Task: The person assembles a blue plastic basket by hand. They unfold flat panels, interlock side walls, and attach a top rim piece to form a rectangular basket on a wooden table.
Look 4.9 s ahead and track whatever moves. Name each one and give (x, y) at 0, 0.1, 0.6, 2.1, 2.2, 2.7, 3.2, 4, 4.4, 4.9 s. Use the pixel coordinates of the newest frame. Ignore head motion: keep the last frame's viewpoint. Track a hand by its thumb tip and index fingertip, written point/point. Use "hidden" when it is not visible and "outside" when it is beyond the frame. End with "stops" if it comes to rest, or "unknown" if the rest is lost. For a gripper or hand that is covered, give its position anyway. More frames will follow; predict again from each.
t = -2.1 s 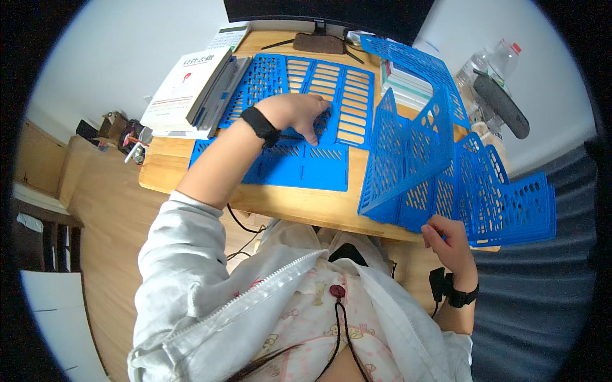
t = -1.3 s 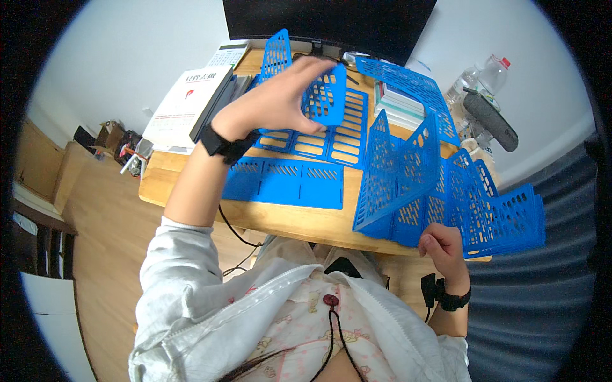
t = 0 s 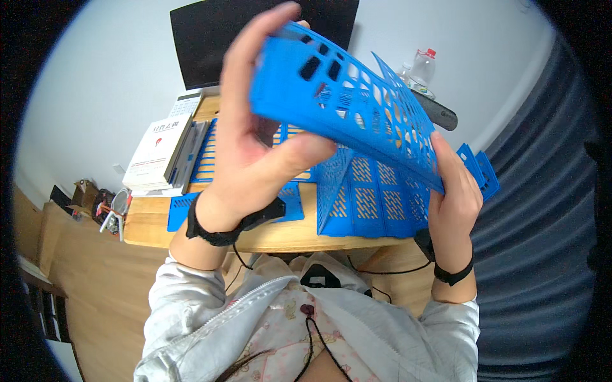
blue L-shaped perforated divider: (368, 107) (412, 106) (468, 171) (457, 268) (454, 270) (436, 301) (432, 306) (421, 198) (413, 186) (403, 188)
left hand: (302, 155)/(270, 16) (351, 145)/(325, 28) (358, 264)/(382, 237) (360, 255)/(377, 228) (360, 254)/(378, 227) (362, 252)/(379, 227) (362, 252)/(380, 227) (359, 263)/(380, 229) (358, 265)/(379, 231) (337, 271)/(362, 242)
right hand: (441, 176)/(431, 137) (458, 182)/(455, 153) (470, 207)/(468, 193) (449, 302)/(453, 289) (441, 305)/(445, 292) (417, 323)/(421, 311) (415, 326)/(421, 312) (400, 228)/(399, 220) (392, 215)/(394, 209) (405, 244)/(414, 245)

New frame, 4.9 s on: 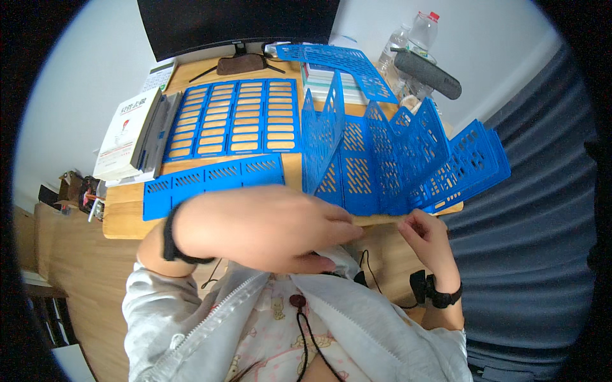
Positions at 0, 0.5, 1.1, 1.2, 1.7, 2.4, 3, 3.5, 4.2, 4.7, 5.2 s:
blue L-shaped perforated divider: (344, 62) (344, 62) (346, 61) (346, 60) (343, 42) outside outside (476, 101) (504, 203) (473, 220) (459, 236)
left hand: (323, 267)/(352, 231) (273, 54)/(277, 39) (297, 61)/(302, 50) (299, 61)/(301, 54) (286, 42)/(288, 37) outside outside/(243, 6) (300, 28)/(325, 20) (300, 259)/(316, 250) (325, 236)/(347, 216) (320, 234)/(336, 211)
right hand: (399, 224)/(409, 226) (451, 225)/(450, 230) (493, 230)/(476, 241) (496, 230)/(477, 240) (497, 228)/(475, 234) (436, 205)/(438, 191) (534, 151)/(548, 107) (540, 193)/(526, 153) (526, 292)/(532, 273) (442, 285)/(447, 264) (429, 294)/(430, 275)

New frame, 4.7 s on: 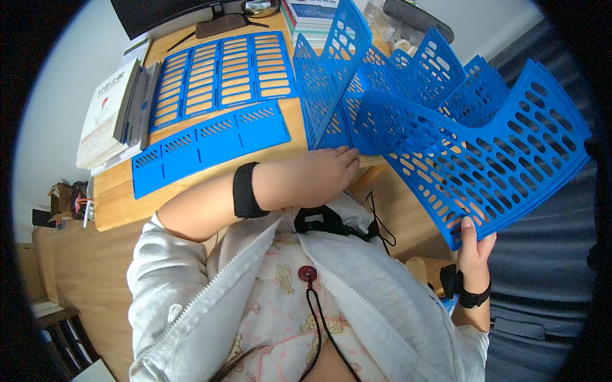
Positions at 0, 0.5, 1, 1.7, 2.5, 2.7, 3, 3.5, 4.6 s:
blue L-shaped perforated divider: (483, 158) (464, 174) (446, 206) (440, 200) (421, 161) (412, 121) (386, 97) (376, 81) (407, 68)
left hand: (336, 181)/(357, 157) (329, 181)/(343, 156) (334, 184)/(354, 157) (336, 184)/(351, 158) (336, 190)/(352, 160) (334, 193)/(350, 162) (332, 197)/(347, 164) (337, 201)/(344, 171) (237, 41)/(242, 45)
right hand: (465, 222)/(466, 199) (452, 233)/(449, 213) (417, 256)/(413, 231) (414, 255)/(412, 239) (382, 196)/(381, 177) (368, 171)/(367, 154) (356, 149)/(360, 148) (343, 148)/(359, 129) (364, 190)/(360, 182)

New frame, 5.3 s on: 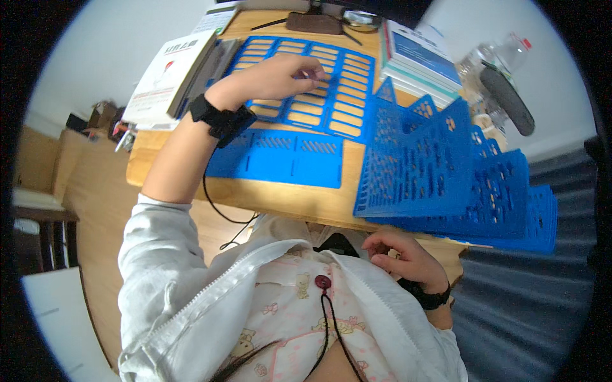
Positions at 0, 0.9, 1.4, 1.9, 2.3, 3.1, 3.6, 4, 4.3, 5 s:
wide blue slatted panel: (298, 88) (298, 88) (298, 88) (297, 83) (299, 84) (298, 58) (307, 8) (189, 49) (191, 67) (185, 57)
left hand: (315, 82)/(320, 74) (356, 101)/(371, 89) (271, 97)/(272, 79) (296, 77)/(287, 70) (298, 82)/(289, 73) (305, 51)/(288, 47) outside (180, 36)/(164, 41) (181, 59)/(170, 63) (227, 180)/(249, 134)
right hand: (374, 260)/(369, 248) (475, 245)/(474, 243) (480, 242)/(478, 241) (479, 243)/(478, 241) (483, 243)/(479, 246) (483, 244)/(478, 246) (480, 244)/(477, 245) (480, 245)/(478, 245) (484, 241)/(481, 243) (486, 242)/(484, 241)

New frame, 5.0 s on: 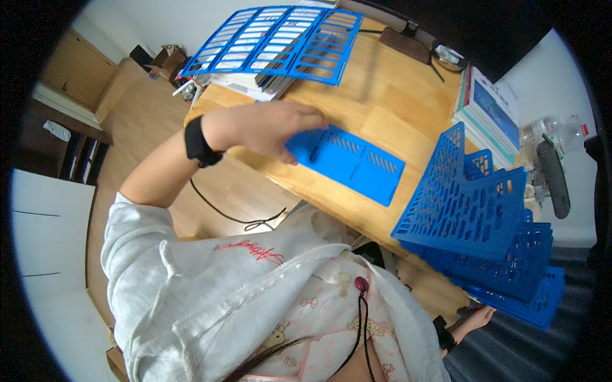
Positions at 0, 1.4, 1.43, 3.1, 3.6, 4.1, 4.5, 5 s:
narrow blue plastic rim panel: (323, 153) (324, 64) (320, 52) (256, 36) stops
left hand: (291, 161)/(326, 128) (261, 107)/(290, 48) (259, 93)/(285, 36) unknown

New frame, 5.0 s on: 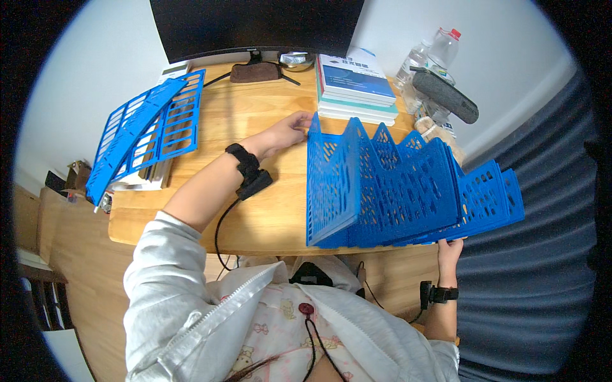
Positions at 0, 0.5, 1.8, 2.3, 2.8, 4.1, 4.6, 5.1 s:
blue L-shaped perforated divider: (421, 167) (372, 160) (286, 170) (261, 156) (264, 160) (310, 171) (309, 171) (321, 162)
blue L-shaped perforated divider: (402, 191) (350, 200) (288, 203) (282, 190) (288, 188) (322, 200) (327, 195) (333, 189)
blue file rack base with upright dividers: (390, 189) (343, 194) (286, 196) (275, 186) (277, 188) (295, 181) (301, 179) (306, 175)
left hand: (306, 138)/(315, 119) (253, 161)/(257, 133) (185, 224)/(177, 195) (187, 234)/(174, 205) (198, 235)/(180, 211) (220, 267)/(215, 253) (234, 276)/(232, 262) (194, 229)/(195, 218)
right hand: (439, 232)/(441, 229) (417, 217)/(422, 199) (354, 161)/(350, 135) (339, 140)/(334, 121) (368, 140)/(366, 126) (353, 259)/(346, 245) (370, 242)/(365, 234) (379, 236)/(372, 224)

